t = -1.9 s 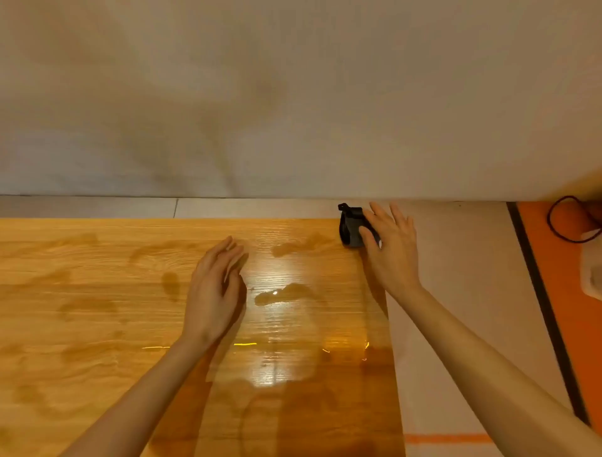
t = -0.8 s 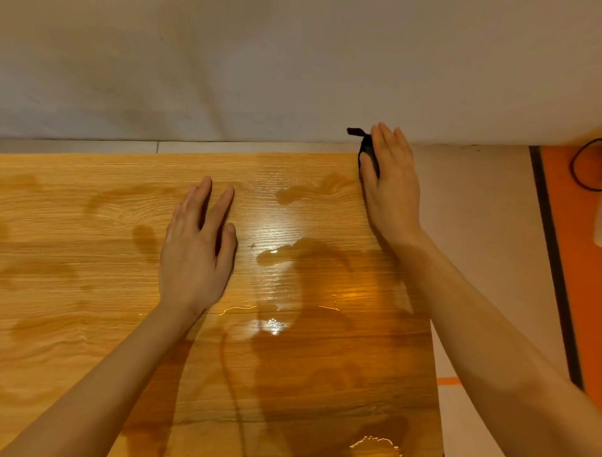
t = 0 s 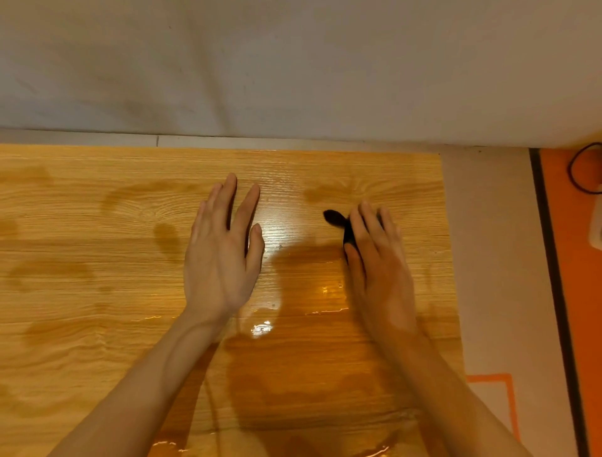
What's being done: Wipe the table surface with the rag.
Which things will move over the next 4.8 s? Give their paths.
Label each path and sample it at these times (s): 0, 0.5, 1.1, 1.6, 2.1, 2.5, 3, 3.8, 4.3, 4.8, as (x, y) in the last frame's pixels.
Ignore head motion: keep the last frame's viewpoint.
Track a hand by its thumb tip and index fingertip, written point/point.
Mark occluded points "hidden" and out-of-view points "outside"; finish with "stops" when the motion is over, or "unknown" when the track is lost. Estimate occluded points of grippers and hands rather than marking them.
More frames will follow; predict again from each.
small black rag with a loop: (357, 234) (327, 241) (284, 194) (361, 192) (385, 230) (356, 244) (346, 262) (410, 293) (288, 347) (308, 321)
left hand: (252, 223)/(247, 185) (250, 223)/(247, 184) (250, 219)/(245, 179) (250, 220)/(235, 180) (246, 234)/(239, 194) (252, 273)/(246, 230) (252, 271)/(245, 230) (249, 275)/(245, 234) (244, 344)/(235, 296) (245, 346)/(235, 296)
right hand: (350, 243)/(355, 209) (321, 250)/(326, 213) (278, 197)/(282, 167) (359, 191)/(379, 165) (389, 231)/(408, 203) (355, 252)/(365, 221) (346, 271)/(353, 237) (408, 301)/(430, 273) (282, 362)/(288, 321) (305, 337)/(308, 299)

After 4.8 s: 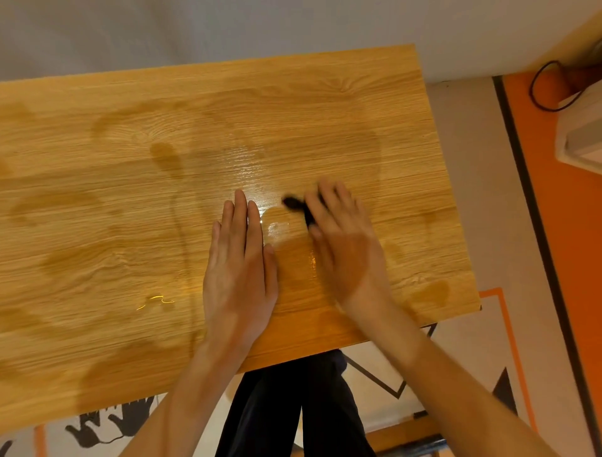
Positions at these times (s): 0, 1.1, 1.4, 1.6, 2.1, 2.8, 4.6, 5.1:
small black rag with a loop: (318, 210) (397, 264) (403, 174) (434, 263) (454, 262) (434, 271) hidden hidden
left hand: (263, 239)/(245, 198) (265, 242)/(247, 202) (263, 241)/(246, 200) (265, 243)/(247, 201) (264, 242)/(246, 201) (270, 283)/(254, 243) (265, 287)/(252, 242) (270, 286)/(255, 242)
right hand: (318, 222)/(315, 190) (398, 273)/(397, 238) (407, 178)/(406, 149) (435, 271)/(430, 235) (455, 268)/(453, 233) (435, 277)/(432, 247) unknown

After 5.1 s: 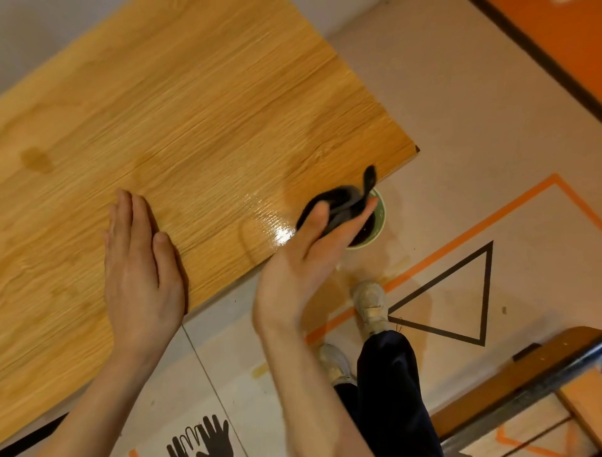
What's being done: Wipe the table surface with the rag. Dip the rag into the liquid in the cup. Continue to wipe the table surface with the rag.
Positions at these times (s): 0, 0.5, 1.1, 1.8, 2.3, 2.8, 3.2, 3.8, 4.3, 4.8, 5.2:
small black rag with a loop: hidden (434, 119) (343, 52) (292, 2) (313, 22) outside outside outside (98, 16) (3, 96) (85, 34)
left hand: (154, 231)/(130, 196) (192, 161)/(168, 125) (209, 116)/(188, 86) (209, 118)/(189, 86) (211, 120)/(191, 87) (209, 117)/(188, 83) (74, 108)/(51, 88) (55, 114)/(29, 92) (49, 116)/(20, 93) outside outside

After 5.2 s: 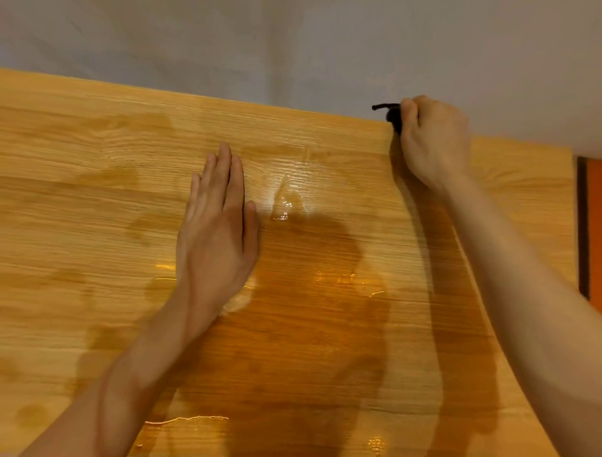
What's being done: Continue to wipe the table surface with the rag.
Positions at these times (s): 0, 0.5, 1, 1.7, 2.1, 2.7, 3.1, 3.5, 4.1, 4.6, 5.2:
small black rag with a loop: (401, 119) (273, 142) (290, 165) (325, 190) (344, 231) (365, 228) (326, 213) (424, 249) (414, 278) (340, 299) (348, 332)
left hand: (245, 197)/(225, 150) (243, 198)/(228, 153) (243, 200)/(227, 155) (244, 198)/(226, 153) (241, 199)/(227, 155) (241, 198)/(226, 155) (211, 271)/(193, 224) (210, 273)/(193, 227) (208, 271)/(192, 227) (207, 269)/(192, 225) (204, 276)/(195, 231)
right hand: (414, 95)/(410, 119) (273, 154)/(272, 120) (290, 174)/(298, 140) (330, 199)/(325, 160) (340, 243)/(347, 204) (373, 242)/(376, 203) (319, 218)/(331, 179) (429, 257)/(434, 223) (416, 289)/(418, 254) (342, 312)/(346, 274) (355, 343)/(362, 303)

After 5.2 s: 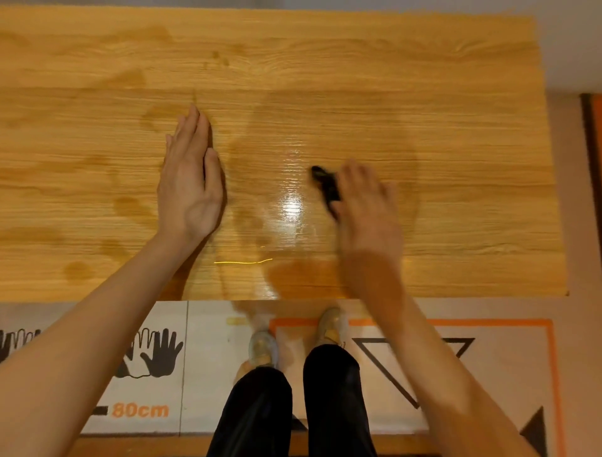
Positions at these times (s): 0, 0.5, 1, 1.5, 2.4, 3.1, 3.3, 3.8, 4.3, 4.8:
small black rag with a loop: (338, 192) (264, 214) (324, 213) (296, 236) (398, 289) (241, 293) (331, 296) (249, 293) (177, 290) (305, 294)
left hand: (206, 146)/(195, 113) (216, 214)/(208, 176) (216, 212)/(206, 172) (215, 214)/(205, 173) (216, 213)/(206, 172) (189, 223)/(185, 183) (187, 226)/(185, 187) (190, 222)/(186, 182) (108, 213)/(105, 175) (107, 215)/(105, 177)
right hand: (345, 202)/(347, 162) (265, 224)/(264, 183) (322, 220)/(335, 193) (298, 240)/(300, 210) (398, 290)/(396, 257) (261, 300)/(240, 280) (348, 301)/(336, 282) (262, 299)/(245, 278) (186, 300)/(173, 274) (295, 292)/(311, 262)

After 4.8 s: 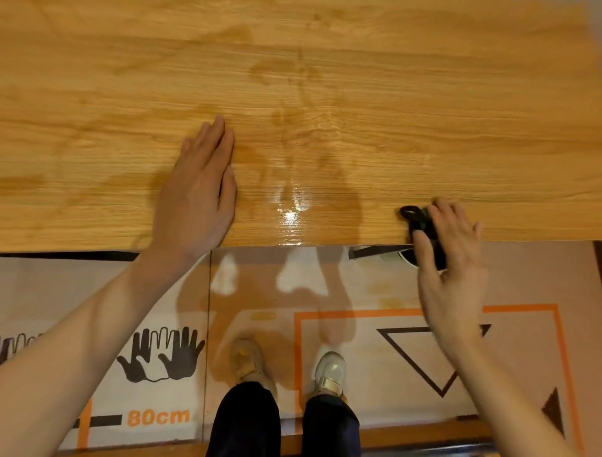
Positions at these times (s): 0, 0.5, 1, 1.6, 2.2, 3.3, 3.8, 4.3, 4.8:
small black rag with a loop: (426, 236) (383, 215) (269, 191) (333, 208) (328, 208) (284, 187) (395, 139) (353, 108) (293, 84)
left hand: (226, 160)/(221, 124) (229, 161)/(224, 124) (227, 162)/(224, 125) (227, 165)/(224, 128) (230, 162)/(225, 124) (226, 165)/(225, 130) (190, 58)/(184, 26) (193, 61)/(186, 29) (193, 63)/(186, 28)
right hand: (421, 231)/(428, 205) (380, 213)/(383, 186) (264, 193)/(272, 167) (331, 211)/(333, 178) (324, 205)/(324, 178) (277, 216)/(273, 171) (395, 136)/(398, 118) (352, 111)/(351, 87) (290, 80)/(291, 64)

